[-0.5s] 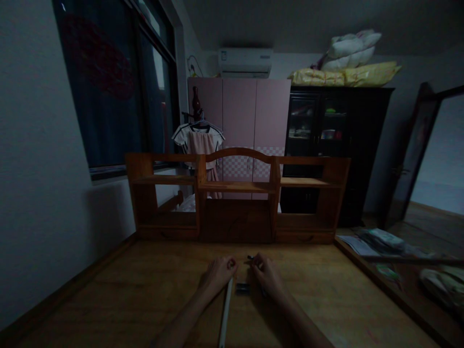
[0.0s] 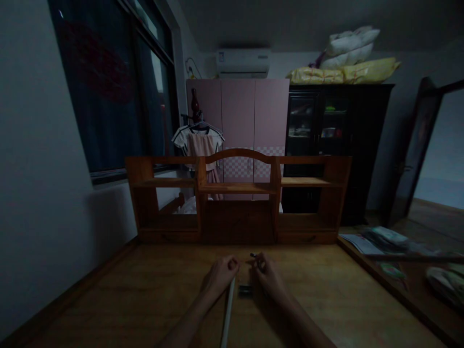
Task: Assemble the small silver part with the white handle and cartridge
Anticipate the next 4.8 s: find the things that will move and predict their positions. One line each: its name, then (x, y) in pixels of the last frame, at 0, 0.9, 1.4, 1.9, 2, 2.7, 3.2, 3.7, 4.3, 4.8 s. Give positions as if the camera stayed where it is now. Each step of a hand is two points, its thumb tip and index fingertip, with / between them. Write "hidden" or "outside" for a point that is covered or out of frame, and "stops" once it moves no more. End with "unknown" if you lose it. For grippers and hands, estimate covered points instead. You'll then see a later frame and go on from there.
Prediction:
silver and black razor handle: (259, 264) (259, 262) (246, 269) (249, 256) (249, 259) (249, 266) stops
dark razor blade cartridge: (253, 255) (255, 249) (247, 244) (242, 246) (241, 248) (244, 260) (244, 256) stops
left hand: (238, 264)/(237, 265) (237, 259)/(239, 264) (243, 256)/(246, 262) (239, 251)/(244, 250) (240, 252)/(244, 249) (243, 256)/(245, 259) (244, 256)/(247, 256) stops
right hand: (257, 268)/(256, 264) (257, 265)/(254, 253) (248, 264)/(250, 246) (250, 261)/(246, 254) (250, 261)/(246, 255) (252, 265)/(251, 273) (249, 263)/(248, 270) (249, 264)/(248, 270) stops

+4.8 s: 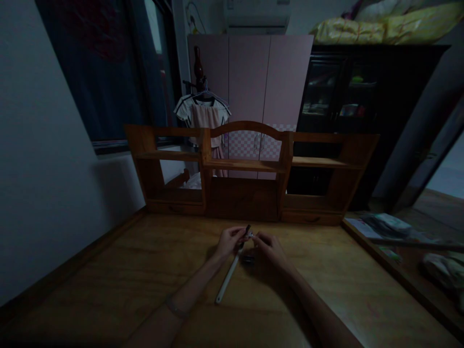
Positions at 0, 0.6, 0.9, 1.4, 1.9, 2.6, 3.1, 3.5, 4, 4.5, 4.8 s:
silver and black razor handle: (254, 238) (271, 231) (267, 233) (265, 234) (261, 235) (273, 232) (269, 229) (266, 229) (270, 228) (265, 233) (269, 233)
white toothbrush: (229, 273) (229, 273) (229, 273) (229, 273) (229, 273) (229, 273) (229, 273) (230, 271) (222, 222) (233, 222) (243, 229)
dark razor blade cartridge: (247, 230) (249, 252) stops
left hand: (246, 230)/(248, 229) (250, 249)/(250, 250) (250, 251)/(250, 249) (247, 248)/(250, 251) (246, 248)/(247, 245) (248, 251)/(243, 241) (240, 233)/(239, 233) (232, 268)/(228, 265) (225, 221)/(225, 224) (232, 227)/(235, 222) (240, 234)/(245, 222)
right hand: (256, 237)/(255, 244) (271, 225)/(266, 234) (268, 226)/(263, 236) (265, 229)/(261, 238) (262, 231)/(259, 240) (273, 226)/(268, 233) (267, 229)/(264, 224) (264, 230)/(263, 227) (266, 229)/(264, 230) (262, 236)/(268, 245) (264, 234)/(268, 244)

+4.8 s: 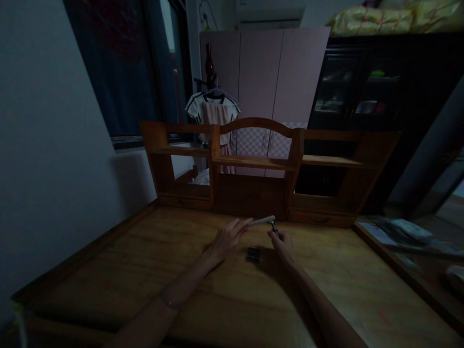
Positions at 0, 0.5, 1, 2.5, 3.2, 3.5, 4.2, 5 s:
left hand: (246, 230)/(252, 219) (247, 232)/(254, 223) (251, 235)/(256, 227) (247, 239)/(255, 234) stops
right hand: (270, 232)/(274, 242) (271, 230)/(277, 241) (272, 231)/(276, 240) (275, 230)/(273, 230) (282, 230)/(279, 231) (277, 231)/(275, 230) stops

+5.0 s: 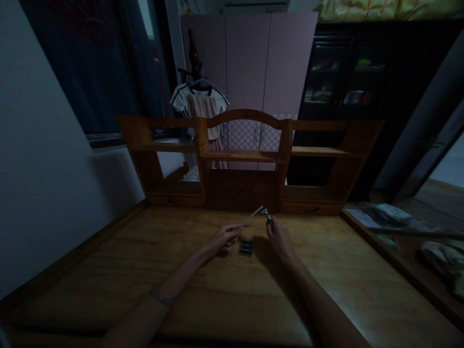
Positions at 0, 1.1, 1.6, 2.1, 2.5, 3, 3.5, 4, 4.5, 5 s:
silver and black razor handle: (270, 219) (269, 219) (269, 219) (168, 317) (196, 259) (269, 211) (270, 220) stops
white toothbrush: (244, 223) (243, 222) (242, 222) (228, 189) (233, 201) (227, 212) (235, 221) (241, 225) (239, 222) (240, 220)
left hand: (241, 229)/(246, 225) (240, 227)/(246, 223) (239, 227)/(245, 223) (229, 193)/(233, 192) (233, 202)/(235, 203) (226, 216)/(230, 215) (235, 224)/(238, 223) (241, 230)/(243, 232) (239, 227)/(241, 229) (239, 226)/(241, 226)
right hand: (269, 223)/(266, 225) (268, 223)/(266, 225) (268, 222)/(266, 225) (168, 330)/(153, 298) (185, 260)/(183, 239) (264, 211)/(263, 214) (266, 221)/(267, 230) (264, 222)/(265, 230) (267, 221)/(264, 219) (267, 221)/(263, 219)

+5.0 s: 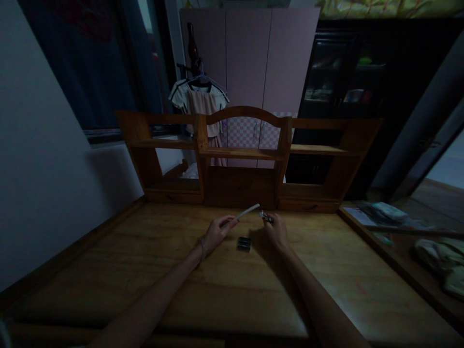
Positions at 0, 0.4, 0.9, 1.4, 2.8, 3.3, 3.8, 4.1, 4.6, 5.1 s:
right hand: (265, 218)/(261, 216) (265, 218)/(262, 215) (265, 218)/(261, 221) (260, 217)/(264, 228) (258, 222)/(258, 226) (257, 223)/(258, 227) (257, 223)/(259, 228) (257, 223)/(258, 228) (259, 221)/(259, 227) (266, 220)/(265, 225)

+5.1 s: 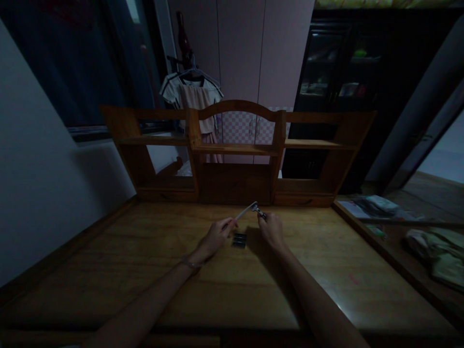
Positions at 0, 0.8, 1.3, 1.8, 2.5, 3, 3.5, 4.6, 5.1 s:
left hand: (235, 222)/(238, 227) (236, 222)/(239, 225) (239, 225)/(241, 228) (237, 224)/(238, 226) (236, 222)/(237, 225) (235, 221)/(239, 221) (236, 221)/(239, 222) (233, 220)/(237, 218) (232, 218)/(235, 217)
right hand: (261, 215)/(260, 221) (262, 213)/(262, 222) (260, 213)/(262, 223) (260, 213)/(263, 223) (261, 212)/(263, 223) (263, 213)/(261, 219) (263, 213)/(262, 215) (264, 213)/(262, 210) (265, 214)/(263, 211)

